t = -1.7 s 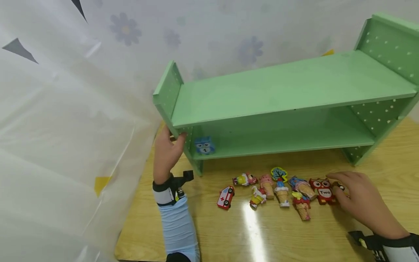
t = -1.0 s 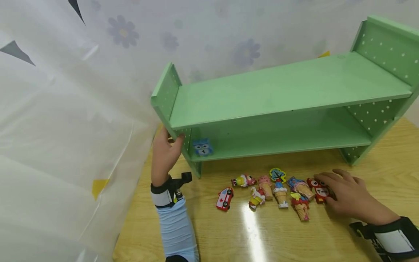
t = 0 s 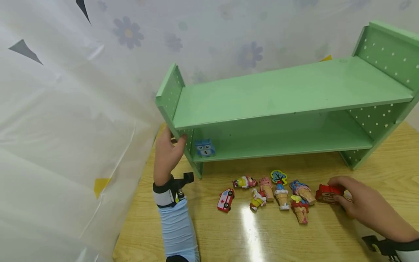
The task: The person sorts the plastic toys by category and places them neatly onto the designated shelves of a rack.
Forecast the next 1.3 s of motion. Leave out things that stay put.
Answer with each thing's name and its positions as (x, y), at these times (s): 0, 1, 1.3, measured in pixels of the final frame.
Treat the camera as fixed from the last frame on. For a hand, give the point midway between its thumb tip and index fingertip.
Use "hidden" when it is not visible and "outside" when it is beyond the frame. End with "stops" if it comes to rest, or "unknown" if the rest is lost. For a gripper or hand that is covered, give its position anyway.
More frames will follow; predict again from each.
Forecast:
red owl block: (329, 194) (244, 151) (231, 144)
right hand: (333, 192) (247, 148) (233, 139)

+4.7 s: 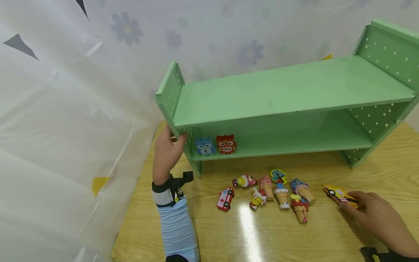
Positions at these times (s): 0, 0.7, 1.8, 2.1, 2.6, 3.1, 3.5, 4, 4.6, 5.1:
yellow toy tow truck: (342, 198) (337, 195) (305, 161) (277, 145) (253, 144) stops
right hand: (346, 199) (341, 195) (310, 165) (282, 148) (258, 144) (256, 144) (256, 144) (275, 145) (293, 174) (246, 202)

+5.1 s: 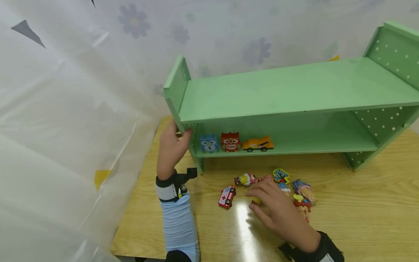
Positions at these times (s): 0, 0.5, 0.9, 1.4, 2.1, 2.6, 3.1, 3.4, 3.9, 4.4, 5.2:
red and white toy ambulance: (227, 196) (225, 199) (225, 200) (225, 205) (227, 209) (226, 213) (256, 182) (284, 163) (296, 142) (290, 144) (288, 142)
right hand: (249, 201) (227, 198) (228, 196) (232, 202) (234, 207) (228, 210) (259, 184) (286, 163) (300, 142) (292, 141) (305, 137)

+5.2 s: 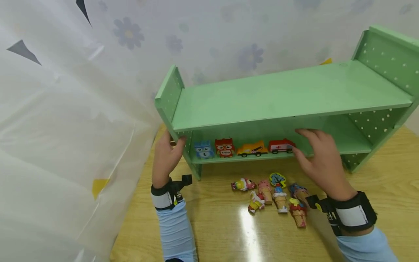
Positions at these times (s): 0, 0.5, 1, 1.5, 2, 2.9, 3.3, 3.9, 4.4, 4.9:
yellow-green tree block: (278, 180) (278, 180) (278, 180) (278, 180) (277, 180) (275, 181) (276, 181) (279, 176) (280, 176) (300, 172)
right hand: (297, 141) (305, 160) (289, 176) (286, 176) (282, 177) (279, 179) (278, 180) (281, 177) (279, 175) (297, 170)

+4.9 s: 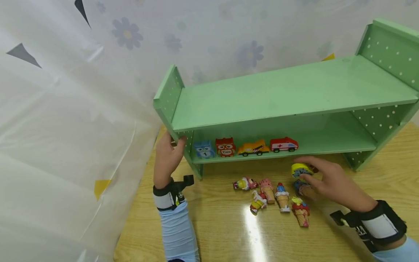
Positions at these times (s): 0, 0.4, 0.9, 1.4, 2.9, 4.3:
yellow-green tree block: (302, 171) (317, 149) (310, 138) (309, 141) stops
right hand: (299, 169) (317, 148) (311, 135) (311, 137) (355, 153) (278, 187)

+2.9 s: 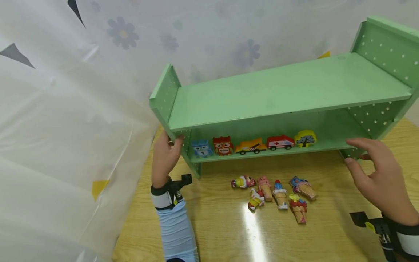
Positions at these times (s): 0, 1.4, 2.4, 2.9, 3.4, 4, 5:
pink bear ice cream toy: (243, 182) (243, 182) (243, 182) (236, 183) (235, 188) (232, 191) (240, 185)
right hand: (350, 150) (276, 185) (240, 180) (237, 185) (232, 189) (231, 191) (237, 184)

